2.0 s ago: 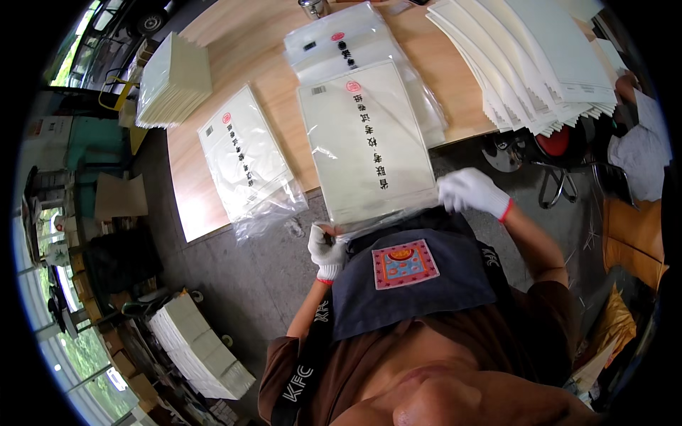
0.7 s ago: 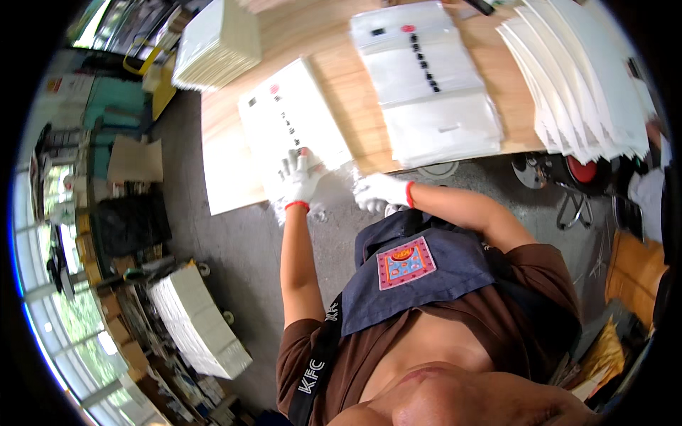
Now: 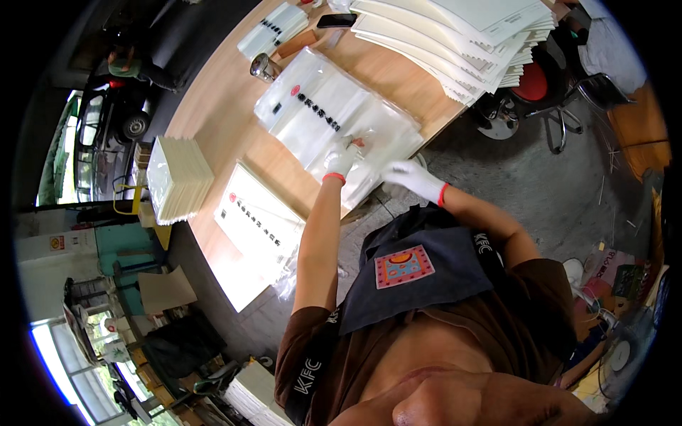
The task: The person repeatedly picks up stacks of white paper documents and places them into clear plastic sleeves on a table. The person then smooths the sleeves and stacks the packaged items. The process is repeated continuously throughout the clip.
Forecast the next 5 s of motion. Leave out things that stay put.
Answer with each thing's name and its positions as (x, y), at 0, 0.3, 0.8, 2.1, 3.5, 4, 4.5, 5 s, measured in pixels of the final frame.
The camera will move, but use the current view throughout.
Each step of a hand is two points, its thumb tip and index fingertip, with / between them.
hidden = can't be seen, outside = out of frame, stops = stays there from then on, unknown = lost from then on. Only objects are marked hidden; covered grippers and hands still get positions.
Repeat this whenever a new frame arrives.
clear printed plastic sleeve: (335, 122) (336, 105) (382, 112) (355, 161) (320, 136) (321, 161) (322, 173) (322, 180)
stack of white paper documents: (496, 15) (496, 15) (496, 15) (450, 60) (331, 125) (342, 173) (331, 166) (328, 173)
left hand: (358, 144)/(358, 144) (320, 115)/(320, 110) (426, 159)/(446, 144) (345, 77)/(352, 56) (396, 143)/(400, 131) (342, 218)/(337, 221) (359, 246)/(355, 250) (346, 231)/(340, 226)
right hand: (386, 175)/(385, 179) (369, 128)/(375, 137) (376, 133)/(371, 127) (501, 67)/(487, 39) (372, 154)/(369, 139) (411, 159)/(419, 154) (439, 186)/(451, 187) (413, 189)/(405, 184)

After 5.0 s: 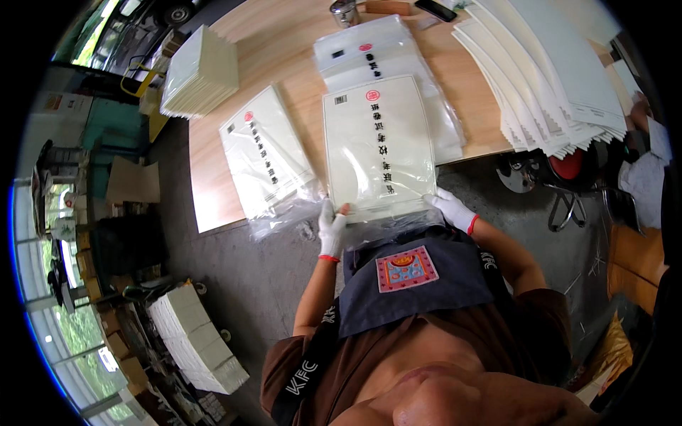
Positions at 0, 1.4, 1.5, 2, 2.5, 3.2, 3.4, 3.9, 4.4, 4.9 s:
clear printed plastic sleeve: (379, 149) (272, 151) stops
stack of white paper documents: (379, 144) (272, 151) stops
clear printed plastic sleeve: (375, 66) (417, 101) (422, 100) (451, 91) (501, 122) (489, 156) (450, 163) (461, 135) (455, 149) (419, 113)
stack of white paper documents: (570, 66) (570, 66) (570, 66) (570, 66) (570, 66) (567, 104) (520, 110) (498, 94) (436, 144) (405, 106)
left hand: (346, 204)/(340, 196) (401, 123)/(401, 123) (400, 113)/(397, 113) (437, 119)/(448, 113) (462, 121)/(465, 118) (499, 75)/(505, 83) (458, 76)/(462, 71) (421, 78)/(422, 58) (431, 193)/(445, 178) (441, 162)/(456, 155)
right hand: (426, 196)/(420, 188) (410, 142)/(406, 145) (411, 119)/(406, 124) (414, 120)/(413, 117) (493, 146)/(488, 140) (538, 159)/(545, 138) (565, 149)/(570, 122) (504, 162)/(514, 161) (472, 175)/(473, 166) (412, 161)/(411, 134)

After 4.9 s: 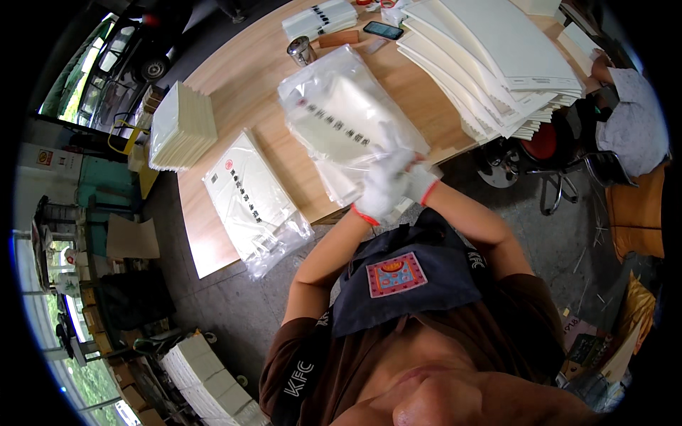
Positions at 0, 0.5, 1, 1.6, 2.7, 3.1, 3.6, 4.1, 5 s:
clear printed plastic sleeve: (346, 128) (352, 152) (356, 165) (308, 177) (248, 191) stops
stack of white paper documents: (357, 128) (353, 167) (354, 160) (307, 174) (248, 191) stops
clear printed plastic sleeve: (335, 82) (335, 82) (335, 82) (335, 82) (358, 119) (368, 110) (394, 131) (392, 118) (383, 143)
stack of white paper documents: (511, 43) (511, 43) (511, 43) (511, 43) (511, 43) (511, 43) (511, 43) (502, 39) (456, 85)
left hand: (402, 171)/(415, 161) (336, 224)/(330, 227) (346, 249)/(339, 251) (293, 233)/(278, 229) (367, 151)/(365, 152) (333, 101)/(338, 90) (429, 163)/(444, 154) (441, 95)/(441, 87) (430, 161)/(427, 117)
right hand: (380, 179)/(375, 153) (420, 192)/(428, 189) (434, 214)/(441, 214) (373, 201)/(366, 198) (378, 181)/(376, 182) (396, 153)/(400, 156) (388, 154)/(385, 144) (513, 87)/(513, 76) (454, 134)/(462, 121)

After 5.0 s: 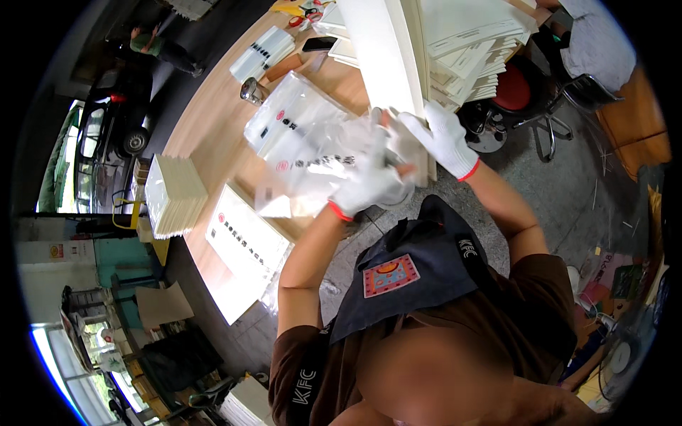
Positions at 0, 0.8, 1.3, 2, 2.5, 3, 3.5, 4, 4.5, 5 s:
clear printed plastic sleeve: (325, 165) (325, 124) (322, 165) (329, 167) (333, 188) (245, 233) stops
stack of white paper documents: (392, 75) (345, 151) (334, 173) (329, 164) (333, 186) (245, 233) stops
clear printed plastic sleeve: (300, 126) (300, 126) (300, 126) (300, 126) (300, 126) (300, 126) (300, 126) (309, 149) (300, 140) (325, 115)
left hand: (390, 159)/(374, 117) (361, 163)/(364, 151) (368, 212)/(370, 203) (346, 256)/(341, 257) (326, 247)/(325, 245) (262, 281)/(248, 279) (324, 189)/(320, 183) (321, 156)/(324, 152) (352, 149)/(359, 130) (367, 136)/(369, 125)
right hand: (401, 125)/(408, 109) (347, 157)/(345, 150) (391, 176)/(388, 155) (415, 199)/(425, 200) (392, 196)/(390, 193) (283, 237)/(292, 233) (346, 240)/(347, 239) (339, 155)/(342, 164) (342, 148)/(339, 145) (395, 132)/(386, 128)

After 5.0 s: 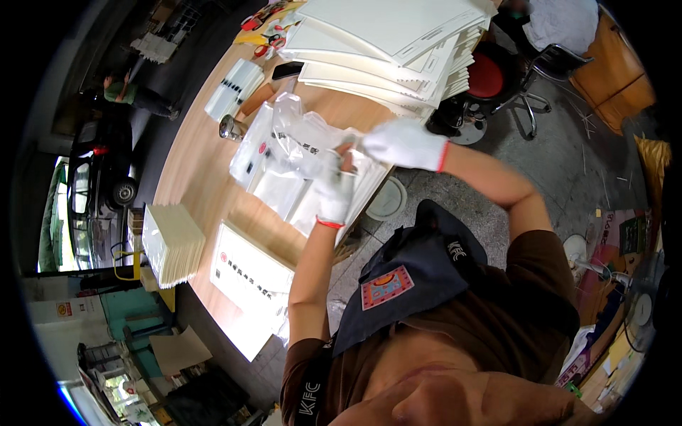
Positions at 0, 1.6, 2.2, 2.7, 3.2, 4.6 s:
clear printed plastic sleeve: (304, 149) (309, 186) (287, 173) (303, 201) (312, 219) (245, 283)
stack of white paper documents: (394, 21) (337, 132) (325, 165) (322, 205) (320, 213) (244, 278)
left hand: (350, 156)/(350, 145) (246, 160)/(256, 139) (381, 177)/(390, 155) (370, 232)/(368, 225) (350, 283)/(346, 291) (273, 321)/(262, 322)
right hand: (376, 147)/(366, 144) (417, 153)/(424, 146) (346, 178)/(339, 171) (381, 185)/(377, 169) (416, 217)/(422, 211) (290, 276)/(297, 273)

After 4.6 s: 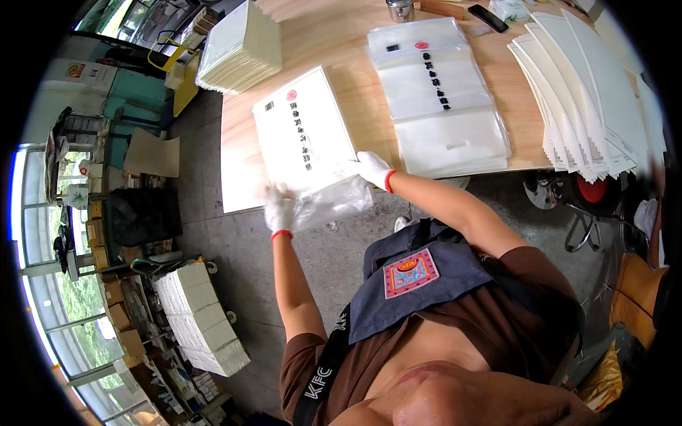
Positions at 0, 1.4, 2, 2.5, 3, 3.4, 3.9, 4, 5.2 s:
clear printed plastic sleeve: (304, 136) (323, 133) stops
stack of white paper documents: (304, 131) (323, 133) stops
clear printed plastic sleeve: (437, 98) (444, 97) (451, 93) (487, 123) (491, 109) (503, 117) (467, 130) (478, 134) (446, 102)
stack of white paper documents: (607, 85) (607, 85) (607, 85) (607, 85) (615, 96) (617, 100) (550, 122) (564, 109) (473, 132)
left hand: (284, 189)/(271, 182) (459, 142)/(453, 138) (431, 69)/(433, 66) (524, 203)/(542, 200) (536, 116)/(542, 113) (573, 100)/(574, 111) (525, 132)/(521, 110) (532, 190)/(540, 141) (487, 163)/(496, 157)
right hand: (347, 166)/(352, 168) (477, 207)/(471, 208) (472, 139)/(476, 142) (464, 133)/(467, 131) (599, 140)/(606, 124) (603, 137)/(606, 130) (581, 165)/(583, 141) (555, 154)/(561, 135) (477, 180)/(483, 162)

